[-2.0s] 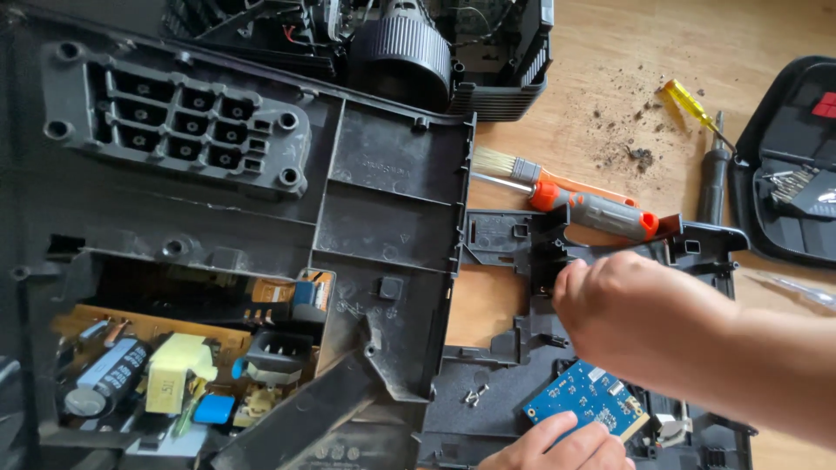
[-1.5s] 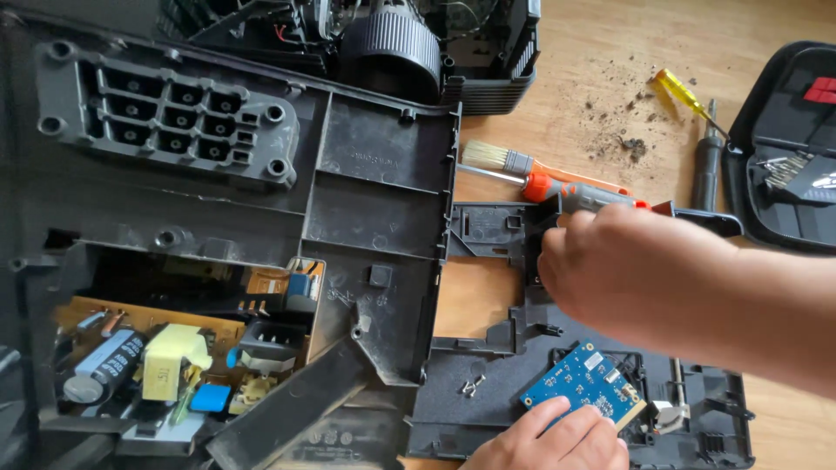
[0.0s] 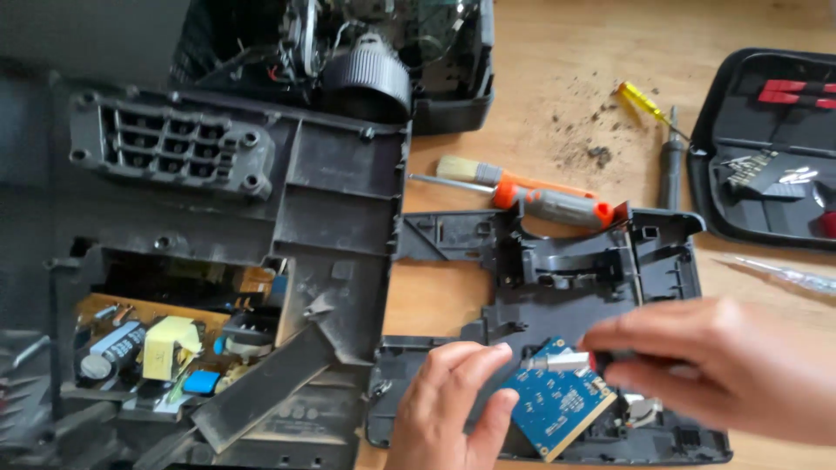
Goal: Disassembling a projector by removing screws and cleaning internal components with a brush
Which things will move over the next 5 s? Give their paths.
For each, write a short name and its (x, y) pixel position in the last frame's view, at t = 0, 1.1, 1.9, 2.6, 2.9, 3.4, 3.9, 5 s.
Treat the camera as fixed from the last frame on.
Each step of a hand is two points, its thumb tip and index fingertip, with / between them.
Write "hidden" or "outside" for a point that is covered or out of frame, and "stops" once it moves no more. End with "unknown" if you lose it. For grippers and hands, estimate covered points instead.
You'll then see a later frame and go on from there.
black and red precision screwdriver: (614, 359) (651, 410) (752, 274) (807, 199) (760, 193) (634, 407) (650, 331) (651, 329)
black holder strip with screwdriver bits: (762, 174) (762, 174) (762, 174) (762, 174) (746, 168) (580, 340) (513, 332) (510, 338)
left hand: (507, 390)/(505, 350) (586, 406)/(589, 404) (534, 379)/(580, 358) (606, 436)/(584, 367) (605, 422)/(604, 382) (550, 365)/(553, 321) (521, 371)/(499, 309) (504, 361)/(500, 312)
right hand: (612, 378)/(580, 348) (638, 428)/(603, 396) (634, 413)/(610, 402) (775, 203)/(784, 191) (739, 197)/(744, 175) (609, 415)/(586, 383) (625, 331)/(622, 320) (736, 169)/(746, 182)

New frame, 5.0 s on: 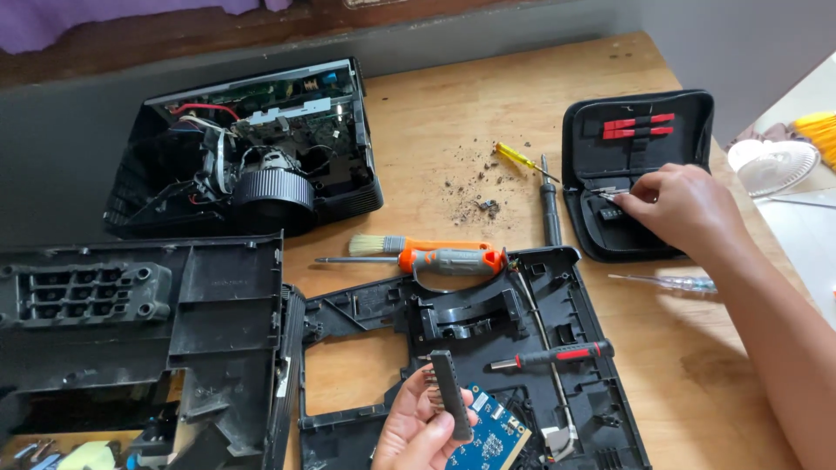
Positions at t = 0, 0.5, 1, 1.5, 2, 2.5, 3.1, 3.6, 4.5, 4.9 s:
black holder strip with screwdriver bits: (445, 393) (448, 395) (448, 397) (460, 422) (447, 432) (452, 435) (452, 435) (442, 429) (449, 429) (457, 425)
left hand: (448, 417)/(441, 368) (454, 420)/(443, 367) (465, 426)/(449, 371) (483, 443)/(483, 401) (481, 446)/(477, 410) (479, 446)/(479, 411) (494, 457)/(491, 412) (477, 439)/(476, 403) (465, 421)/(479, 398) (476, 430)/(482, 404)
right hand: (618, 195)/(634, 203) (605, 191)/(602, 185) (596, 282)/(580, 253) (519, 442)/(500, 425) (513, 429)/(494, 423) (518, 431)/(502, 425) (514, 432)/(498, 422) (511, 432)/(497, 425) stops

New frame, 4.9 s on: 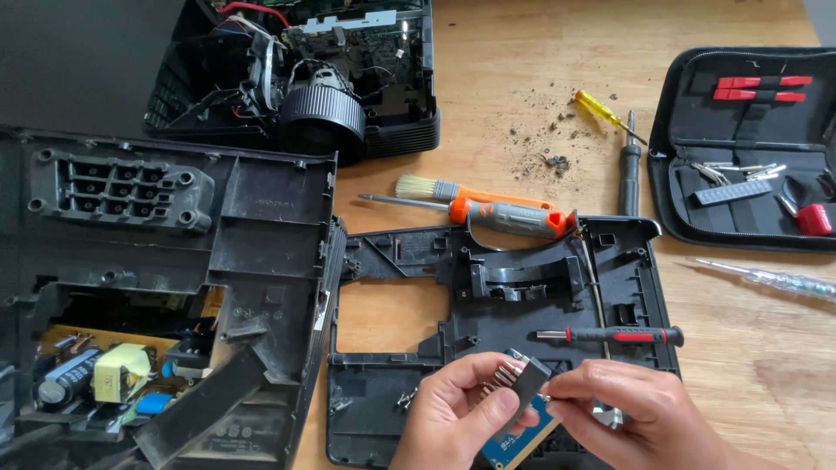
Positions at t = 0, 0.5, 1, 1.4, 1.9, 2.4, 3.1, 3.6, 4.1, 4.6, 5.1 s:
black holder strip with screwdriver bits: (521, 389) (521, 392) (525, 396) (531, 402) (532, 407) (539, 411) (750, 132) (729, 138) stops
small silver screwdriver bit: hidden hidden hidden hidden hidden hidden hidden (508, 423) (429, 392) stops
left hand: (517, 394)/(523, 368) (525, 400)/(526, 373) (530, 405)/(531, 380) (534, 409)/(535, 386) (533, 412)/(535, 390) (517, 411)/(523, 401) (526, 448)/(522, 427) (506, 420)/(522, 400) (416, 390)/(426, 379) stops
right hand: (552, 405)/(546, 396) (554, 406)/(546, 393) (550, 407)/(544, 402) (546, 414)/(537, 400) (547, 416)/(543, 401) (552, 439)/(517, 365) (772, 122)/(768, 128) (731, 154)/(737, 117) (798, 218)/(820, 200) (702, 168)/(695, 165) (639, 113)/(646, 107)

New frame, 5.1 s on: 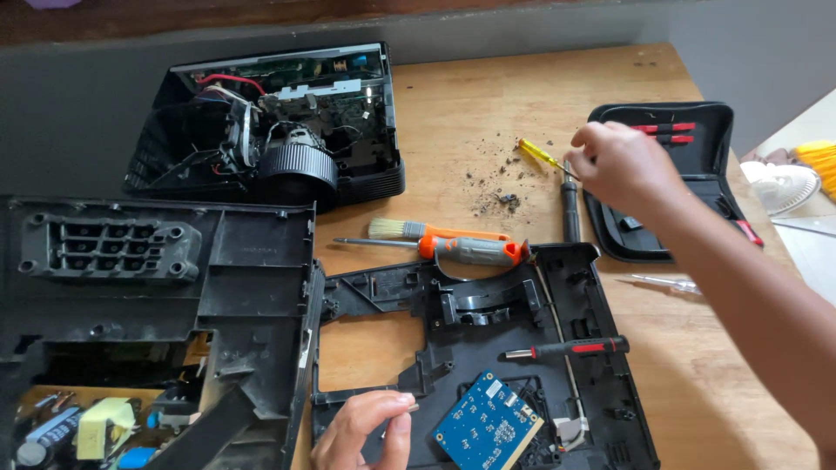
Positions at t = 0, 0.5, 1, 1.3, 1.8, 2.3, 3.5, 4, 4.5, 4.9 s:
black and red precision screwdriver: (566, 349) (565, 348) (543, 422) (534, 422) (538, 405) (499, 316) hidden hidden hidden hidden
small silver screwdriver bit: (411, 409) (423, 409) (461, 420) (462, 424) (465, 407) (452, 319) hidden hidden hidden hidden
left hand: (398, 407)/(405, 402) (418, 409)/(410, 400) (452, 424)/(447, 422) (453, 425)/(449, 423) (442, 427)/(440, 394) (446, 455)/(422, 377) (453, 437)/(432, 384) (445, 436)/(429, 384) (444, 450)/(432, 390) (459, 448)/(432, 388)
right hand: (570, 154)/(576, 149) (566, 360)/(574, 353) (545, 429)/(526, 407) (536, 429)/(522, 403) (547, 418)/(523, 402) (524, 329)/(504, 308) (493, 309)/(490, 318) (486, 311)/(485, 313) (499, 313)/(490, 305) (484, 312)/(491, 314)

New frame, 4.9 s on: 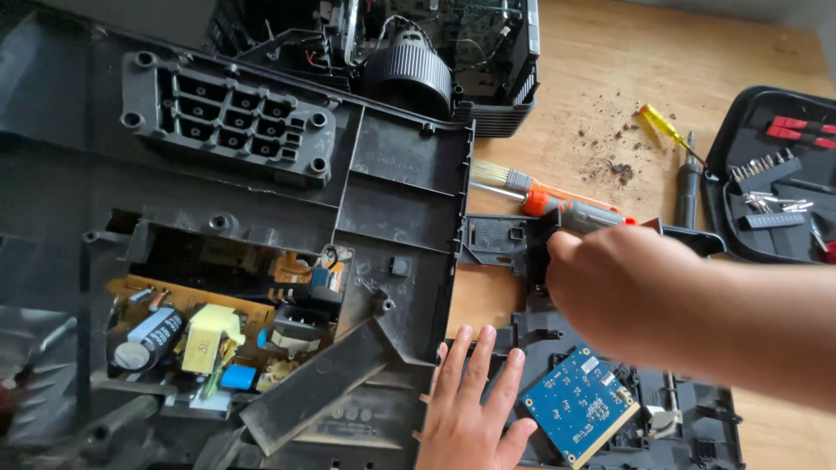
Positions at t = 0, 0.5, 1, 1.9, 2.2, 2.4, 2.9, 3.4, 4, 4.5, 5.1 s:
black and red precision screwdriver: hidden hidden hidden hidden hidden hidden (589, 285) (732, 306) (733, 319) (716, 319) (681, 311)
small silver screwdriver bit: hidden hidden hidden hidden hidden hidden hidden (611, 284) (634, 304) (619, 307) (597, 300)
left hand: (536, 419)/(521, 356) (538, 415)/(520, 357) (537, 414)/(523, 355) (536, 410)/(524, 352) (535, 409)/(524, 351) (533, 409)/(523, 351) (539, 410)/(526, 349) (525, 317)/(543, 279) (529, 300)/(535, 297) (547, 317)/(552, 313) (476, 397)/(489, 385)
right hand: (596, 288)/(595, 290) (554, 291)/(556, 277) (596, 285)/(603, 301) (568, 285)/(574, 291) (578, 282)/(550, 288) (566, 272)/(518, 284) (610, 296)/(583, 282) (777, 325)/(793, 309) (767, 329)/(779, 315) (752, 330)/(760, 315) (732, 321)/(731, 303)

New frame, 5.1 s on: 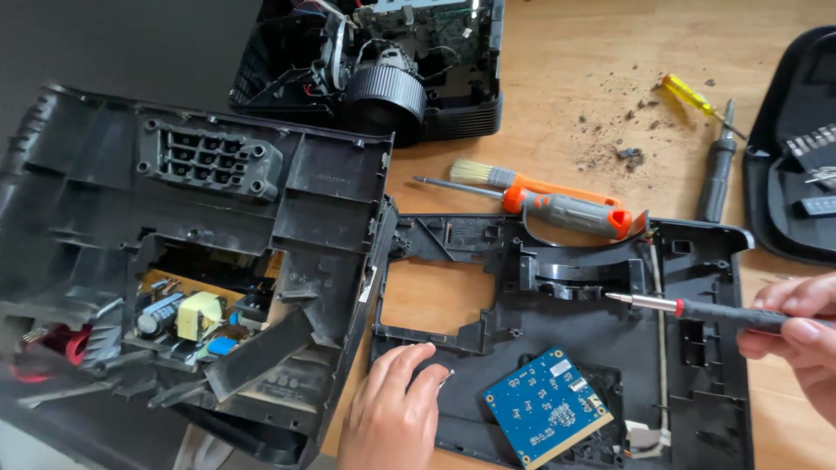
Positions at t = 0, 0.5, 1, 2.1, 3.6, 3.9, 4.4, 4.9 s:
black and red precision screwdriver: (725, 315) (761, 266) (750, 265) (711, 298) (680, 308) stops
small silver screwdriver bit: (618, 298) (671, 200) (655, 211) (618, 272) (630, 269) stops
black plastic bracket with ribbed focus wheel: (580, 279) (580, 279) (583, 274) (486, 301) hidden (256, 377) (502, 296) (492, 285)
left hand: (430, 381)/(442, 372) (527, 302)/(549, 246) (544, 294)/(559, 245) (453, 308)/(495, 315) unknown
right hand: (793, 329)/(793, 307) (821, 305)/(830, 292) (816, 293)/(816, 286) (756, 319)/(749, 324) (471, 376)/(483, 376) (435, 375)/(460, 371) (522, 181)/(523, 181) (509, 174)/(518, 161)

